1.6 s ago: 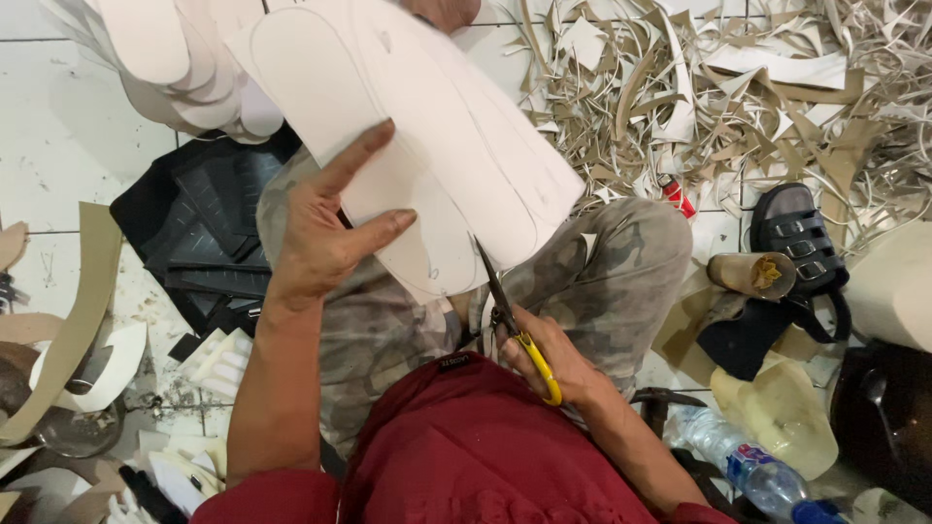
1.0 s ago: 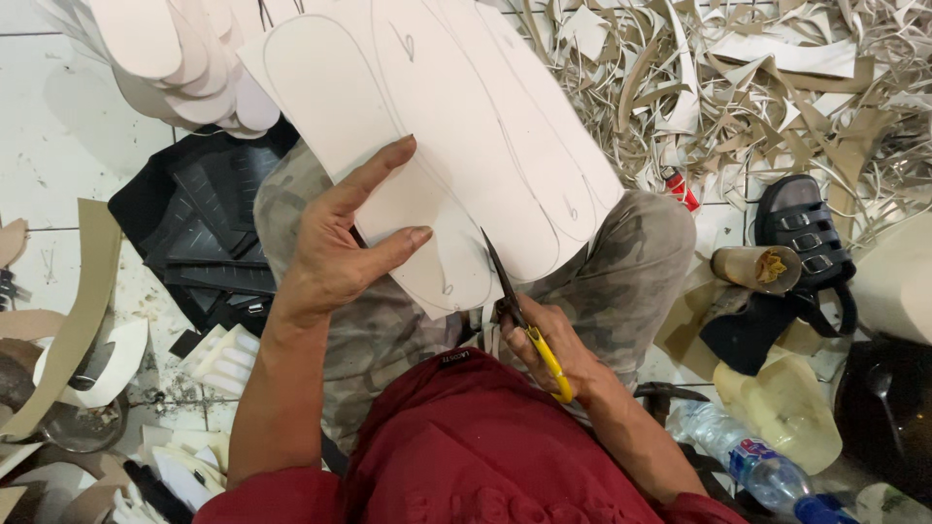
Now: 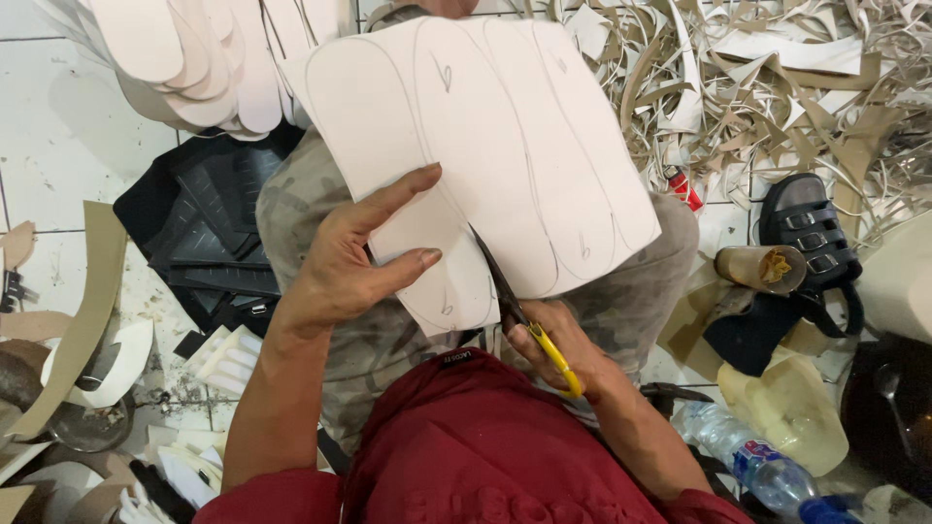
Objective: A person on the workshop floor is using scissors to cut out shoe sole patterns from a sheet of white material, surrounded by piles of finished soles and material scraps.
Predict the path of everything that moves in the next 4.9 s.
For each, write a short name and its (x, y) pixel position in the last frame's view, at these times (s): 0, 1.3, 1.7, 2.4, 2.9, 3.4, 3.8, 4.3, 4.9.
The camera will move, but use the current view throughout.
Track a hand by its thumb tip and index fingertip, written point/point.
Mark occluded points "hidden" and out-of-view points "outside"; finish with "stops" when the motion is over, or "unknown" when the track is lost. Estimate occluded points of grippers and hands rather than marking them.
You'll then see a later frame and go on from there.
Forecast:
yellow-handled scissors: (520, 313) (513, 312) (523, 336) (538, 361) (491, 248) (490, 242) (500, 256) (505, 267) (499, 281)
white sheet with traced sole outlines: (495, 163) (522, 159) (498, 157) (500, 148) (486, 144) (522, 156) (496, 145) (402, 145) (402, 145)
white sole cutout marked 9: hidden (430, 232) (428, 245) (447, 266) (458, 272) (475, 290) (482, 298) (473, 301) (462, 291)
left hand: (435, 265)/(434, 184) (445, 261)/(437, 178) (422, 218)/(405, 131) (441, 242)/(425, 155) (439, 225)/(406, 148) (456, 244)/(434, 169) (469, 260)/(455, 188) (476, 271)/(469, 206) (466, 253)/(456, 210)
right hand: (519, 328)/(524, 346) (510, 328)/(513, 345) (496, 349)/(501, 341) (506, 350)/(480, 289) (535, 317)/(518, 285) (498, 332)/(479, 288) (491, 329)/(475, 288) (498, 285)/(474, 279) (491, 301)/(471, 280)

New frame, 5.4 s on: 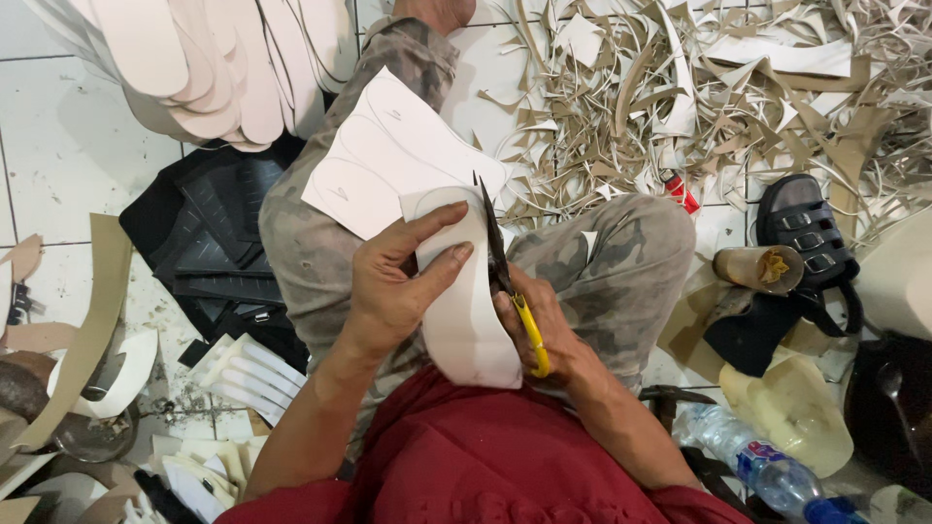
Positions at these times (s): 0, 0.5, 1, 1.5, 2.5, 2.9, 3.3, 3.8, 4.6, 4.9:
yellow-handled scissors: (505, 282) (513, 273) (516, 277) (522, 282) (553, 244) (534, 270) (518, 273) (529, 265) (524, 272) (525, 276)
white sole cutout marked 9: (460, 291) (458, 302) (436, 303) (423, 304) (380, 194) (397, 184) (419, 200) (423, 202) (421, 203) (414, 189)
left hand: (470, 260)/(461, 217) (474, 274)/(475, 233) (460, 277)/(467, 242) (451, 278)/(465, 247) (453, 263)/(423, 204) (482, 245)/(462, 197) (514, 256)/(497, 206) (521, 257)/(504, 208) (525, 259)/(509, 213) (503, 251)/(487, 205)
right hand: (502, 297)/(491, 308) (511, 298)/(496, 297) (516, 299)/(507, 306) (522, 305)/(530, 315) (542, 258)/(537, 279) (531, 303)/(508, 312) (519, 311)/(488, 296) (529, 292)/(503, 303) (529, 298)/(506, 312) (531, 291)/(516, 309)

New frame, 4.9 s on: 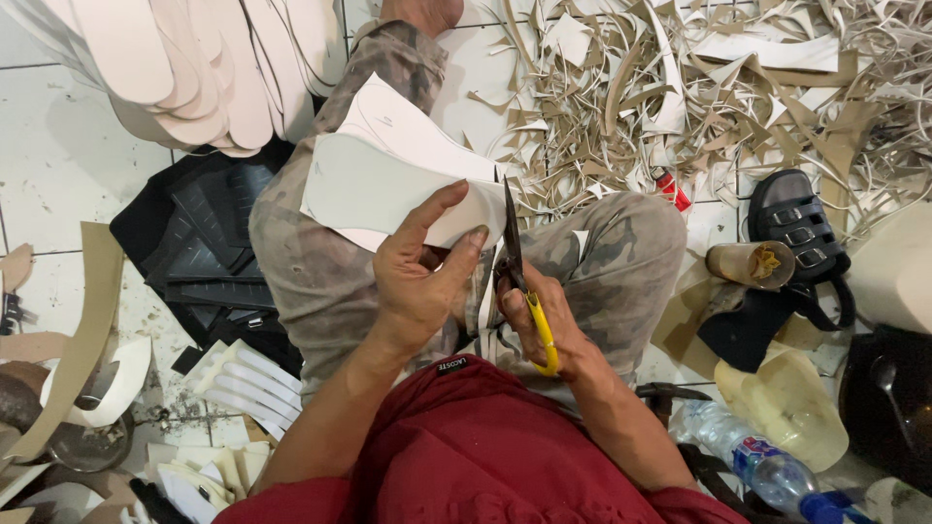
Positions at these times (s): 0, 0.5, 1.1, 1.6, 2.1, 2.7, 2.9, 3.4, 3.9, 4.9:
yellow-handled scissors: (515, 277) (514, 282) (512, 281) (514, 290) (511, 296) (505, 295) (503, 294) (501, 300) (516, 309) (525, 313)
white sole cutout marked 9: (400, 192) (389, 182) (370, 160) (371, 147) (373, 147) (373, 138) (381, 151) (382, 160) (405, 174) (423, 202)
left hand: (491, 253)/(474, 206) (470, 244)/(452, 200) (464, 237)/(428, 178) (452, 246)/(431, 173) (445, 247)/(432, 179) (443, 232)/(418, 166) (430, 222)/(410, 168) (437, 233)/(413, 165) (430, 222)/(425, 179) (455, 250)/(440, 190)
right hand: (521, 292)/(507, 310) (519, 300)/(506, 319) (515, 302)/(500, 313) (518, 312)/(517, 326) (517, 319)/(521, 333) (507, 317)/(511, 332) (507, 316)/(506, 338) (500, 323)/(490, 332) (496, 316)/(497, 325) (504, 329)/(490, 306)

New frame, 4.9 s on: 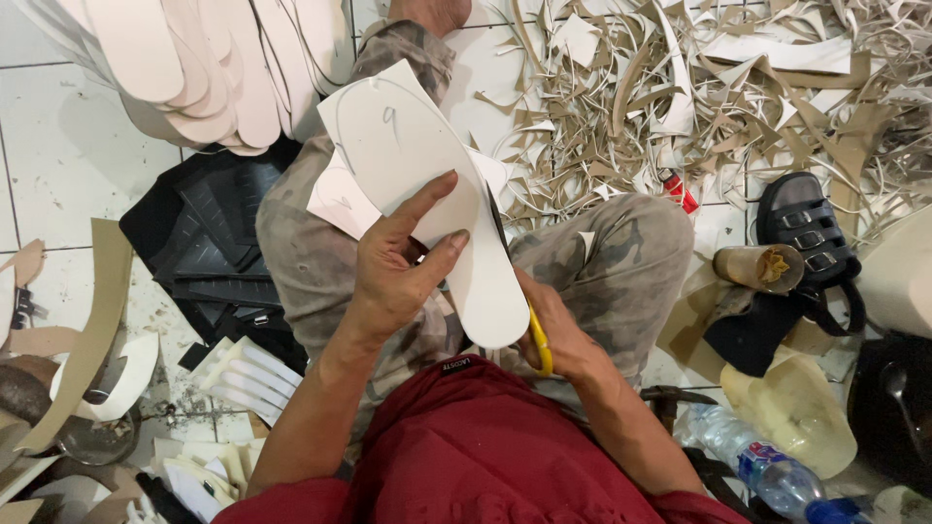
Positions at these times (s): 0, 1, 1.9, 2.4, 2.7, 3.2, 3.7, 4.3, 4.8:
yellow-handled scissors: (530, 313) (529, 303) (518, 277) (524, 273) (522, 271) (521, 274) (523, 275) (525, 281) (521, 283)
white sole cutout marked 9: (430, 201) (435, 207) (456, 240) (465, 244) (457, 244) (465, 258) (455, 263) (435, 278) (424, 285)
left hand: (461, 249)/(446, 189) (471, 258)/(460, 196) (464, 251)/(453, 194) (474, 257)/(462, 198) (466, 258)/(456, 200) (481, 262)/(474, 210) (475, 267)/(475, 212) (458, 272)/(469, 218) (455, 287)/(479, 230)
right hand: (509, 329)/(495, 306) (512, 329)/(502, 307) (519, 304)/(489, 289) (526, 289)/(514, 317) (526, 289)/(515, 309) (514, 297)/(494, 285) (520, 293)/(514, 308) (527, 302)/(532, 316) (516, 312)/(519, 314)

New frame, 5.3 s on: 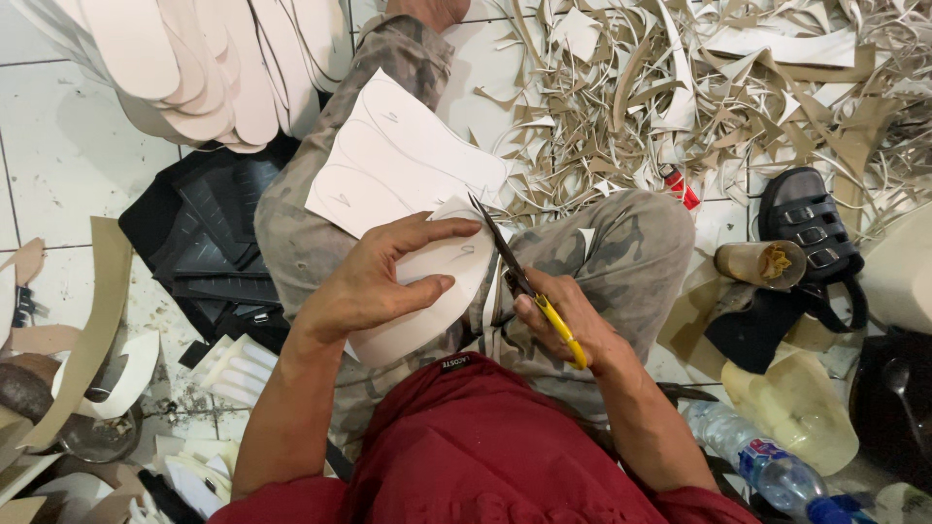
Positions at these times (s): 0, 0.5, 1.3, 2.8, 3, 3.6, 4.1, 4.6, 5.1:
yellow-handled scissors: (521, 279) (544, 260) (566, 249) (542, 275) stops
white sole cutout marked 9: (422, 287) (381, 189) (472, 208) (424, 178) (415, 166) (422, 161) (417, 151) stops
left hand: (451, 290)/(480, 235) (326, 179)/(288, 166) (504, 277)/(496, 230) (484, 245)/(465, 194) (478, 243)/(464, 189) (493, 250)/(473, 191) (486, 252)/(471, 191) (488, 258)/(478, 197) (480, 256)/(474, 194)
right hand: (524, 303)/(526, 314) (541, 280)/(529, 302) (565, 289)/(526, 294) (542, 294)/(532, 320) (543, 295)/(536, 315) (536, 305)/(509, 270) (541, 300)/(535, 319) (538, 298)/(526, 308) (534, 298)/(535, 313)

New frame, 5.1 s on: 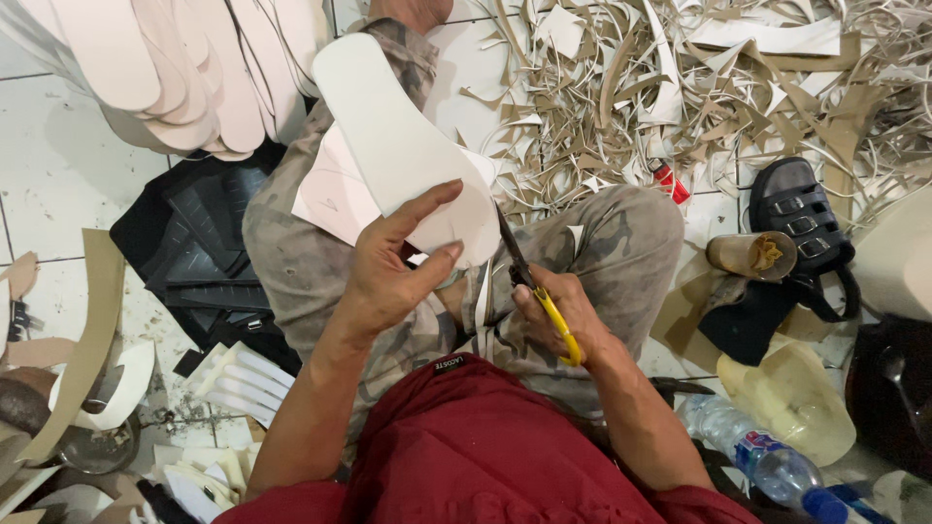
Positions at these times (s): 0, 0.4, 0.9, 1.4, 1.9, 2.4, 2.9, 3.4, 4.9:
yellow-handled scissors: (526, 275) (552, 230) (548, 220) (549, 226) (544, 216) (540, 212) (539, 206) (542, 213) (502, 312)
white sheet with traced sole outlines: (335, 192) (335, 192) (335, 192) (335, 192) (335, 192) (335, 192) (353, 160) (350, 188) (339, 117)
white sole cutout marked 9: (405, 151) (405, 162) (309, 154) (62, 14) stops
left hand: (464, 255)/(456, 194) (428, 240)/(369, 151) (328, 225)/(275, 174) (77, 105)/outside (275, 232)/(245, 207) (335, 204)/(312, 171) (367, 176)/(369, 168) (370, 182)/(366, 163) (389, 199)/(334, 120)
right hand: (523, 296)/(526, 312) (551, 240)/(535, 269) (555, 225)/(534, 255) (558, 227)/(540, 262) (532, 233)/(535, 256) (531, 228)/(533, 252) (531, 218)/(535, 246) (533, 222)/(533, 248) (500, 342)/(488, 334)

